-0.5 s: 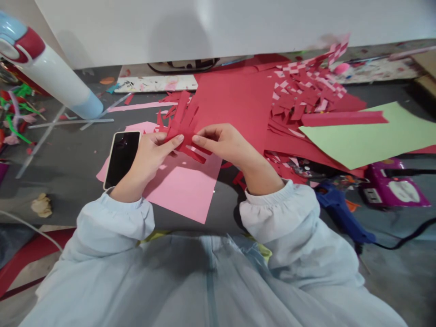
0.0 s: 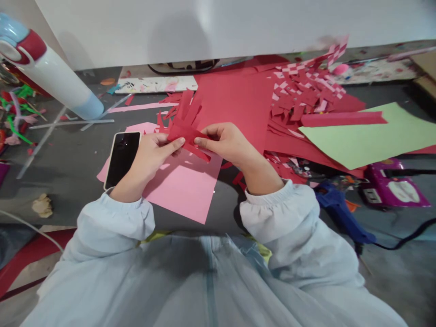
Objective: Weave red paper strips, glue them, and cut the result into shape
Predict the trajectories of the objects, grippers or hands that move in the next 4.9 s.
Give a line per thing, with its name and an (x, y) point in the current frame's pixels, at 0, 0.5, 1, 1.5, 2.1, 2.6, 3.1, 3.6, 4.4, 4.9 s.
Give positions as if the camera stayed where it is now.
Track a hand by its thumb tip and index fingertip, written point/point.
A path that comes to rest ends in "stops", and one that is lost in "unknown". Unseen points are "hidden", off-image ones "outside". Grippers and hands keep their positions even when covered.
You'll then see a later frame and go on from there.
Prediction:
woven red paper strips: (186, 134) (188, 135) (190, 134) (189, 136) (191, 139) (197, 145) (197, 146) (197, 144) (188, 135) (188, 134)
left hand: (186, 140)/(178, 152) (184, 138)/(178, 150) (187, 139)/(178, 152) (188, 139)/(177, 155) (187, 139)/(181, 151) (185, 135)/(183, 134) (185, 133)/(183, 139) (196, 150)/(184, 159) (189, 143)/(184, 150) (189, 142)/(186, 149)

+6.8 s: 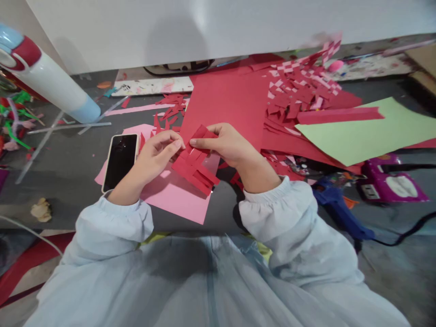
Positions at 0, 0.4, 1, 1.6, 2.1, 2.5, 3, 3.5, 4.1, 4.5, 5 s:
woven red paper strips: (193, 161) (193, 162) (193, 162) (193, 162) (196, 151) (181, 129) (179, 132) (183, 136) (190, 138) (192, 132) (197, 139)
left hand: (183, 141)/(181, 152) (186, 141)/(179, 153) (186, 140)/(180, 154) (188, 140)/(177, 157) (194, 152)/(187, 151) (185, 141)/(182, 148) (186, 140)/(182, 147) (189, 146)/(183, 152) (192, 147)/(187, 158) (159, 115)/(185, 151) (168, 120)/(181, 156)
right hand: (187, 144)/(193, 147) (186, 145)/(193, 147) (186, 147)/(192, 150) (186, 146)/(193, 149) (191, 132)/(199, 135) (189, 124)/(196, 138) (186, 136)/(193, 140) (186, 141)/(191, 143) (185, 142)/(197, 146) (190, 137)/(195, 137) (197, 138)/(192, 135)

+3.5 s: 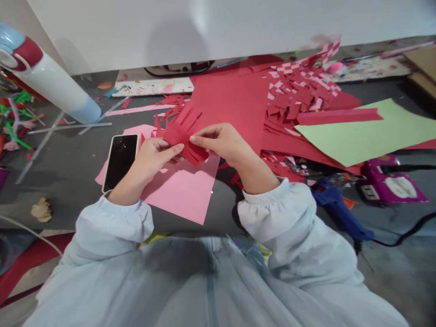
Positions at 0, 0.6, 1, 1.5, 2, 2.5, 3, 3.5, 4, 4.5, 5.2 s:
woven red paper strips: (183, 136) (190, 139) (192, 133) (197, 139) (194, 144) (196, 153) (197, 153) (197, 155) (193, 150) (192, 145) (182, 128)
left hand: (189, 146)/(183, 153) (192, 147)/(187, 159) (159, 116)/(185, 151) (169, 121)/(181, 157) (190, 149)/(184, 155) (185, 143)/(181, 143) (182, 140)/(179, 147) (189, 153)/(178, 150) (184, 147)/(181, 135) (176, 127)/(180, 153) (182, 137)/(177, 147)
right hand: (186, 141)/(191, 143) (185, 143)/(197, 147) (190, 137)/(196, 137) (197, 139)/(192, 135) (205, 106)/(196, 131) (186, 137)/(198, 143) (185, 138)/(198, 144) (185, 139)/(198, 144) (192, 153)/(200, 155) (198, 136)/(194, 141) (204, 111)/(206, 136)

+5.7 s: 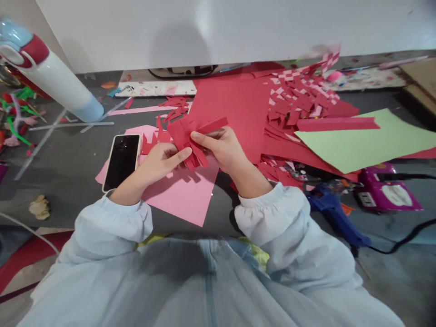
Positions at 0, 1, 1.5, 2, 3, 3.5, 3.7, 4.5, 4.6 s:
woven red paper strips: (188, 140) (185, 139) (185, 140) (184, 141) (198, 146) (199, 148) stops
left hand: (197, 152)/(183, 165) (196, 148)/(191, 162) (197, 149)/(193, 161) (194, 153)/(191, 146) (192, 150)/(185, 152) (192, 152)/(183, 154) (192, 147)/(183, 151) (188, 146)/(182, 142) (189, 150)/(183, 143)
right hand: (191, 134)/(199, 148) (188, 133)/(198, 149) (186, 134)/(198, 152) (188, 133)/(194, 144) (191, 133)/(199, 137) (189, 139)/(195, 137) stops

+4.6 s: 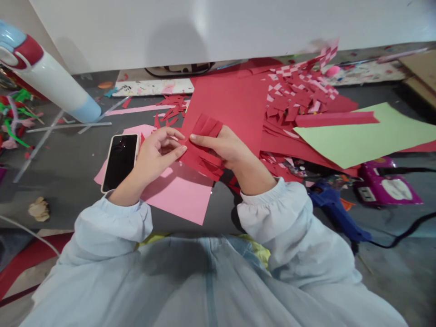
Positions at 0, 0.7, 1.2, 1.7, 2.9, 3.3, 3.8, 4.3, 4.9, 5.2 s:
woven red paper strips: (198, 149) (198, 153) (198, 153) (196, 150) (186, 139) (187, 140) (191, 148) (189, 143) (190, 145) (191, 149)
left hand: (187, 149)/(180, 142) (186, 149)/(181, 151) (187, 148)/(182, 153) (191, 152)/(182, 158) (191, 149)/(186, 155) (193, 151)/(186, 155) (196, 156)/(187, 161) (191, 146)/(186, 154) (188, 146)/(185, 156) (192, 149)/(185, 158)
right hand: (187, 137)/(191, 137) (184, 144)/(198, 146) (185, 142)/(192, 142) (185, 139)/(193, 143) (189, 142)/(198, 148) (189, 145)/(200, 150) (181, 150)/(212, 147) (186, 149)/(204, 154) (186, 153)/(202, 156) (184, 147)/(209, 152)

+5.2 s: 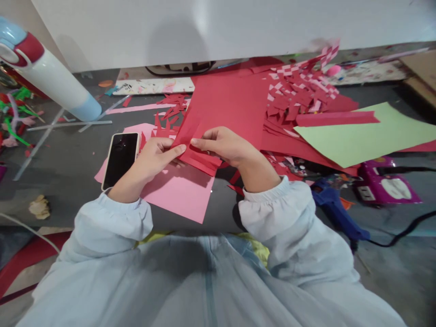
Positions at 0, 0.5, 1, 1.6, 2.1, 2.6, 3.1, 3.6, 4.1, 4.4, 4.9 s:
woven red paper strips: (191, 147) (190, 150) (176, 132) (174, 129) (173, 127) (173, 127) (171, 126) (172, 125) (188, 142) stops
left hand: (192, 148)/(185, 157) (188, 146)/(171, 159) (173, 130)/(166, 141) (173, 130)/(167, 137) (171, 129)/(167, 136) (173, 128)/(167, 134) (171, 127)/(166, 133) (172, 128)/(167, 132) (188, 144)/(177, 151) (190, 148)/(166, 157) (189, 146)/(175, 155)
right hand: (185, 145)/(210, 151) (184, 155)/(206, 155) (193, 143)/(202, 146) (197, 137)/(205, 136) (191, 137)/(207, 143) (193, 140)/(208, 142) (190, 141)/(206, 148) (190, 139)/(205, 147) (189, 142)/(194, 145) (188, 145)/(193, 146) (189, 142)/(193, 144)

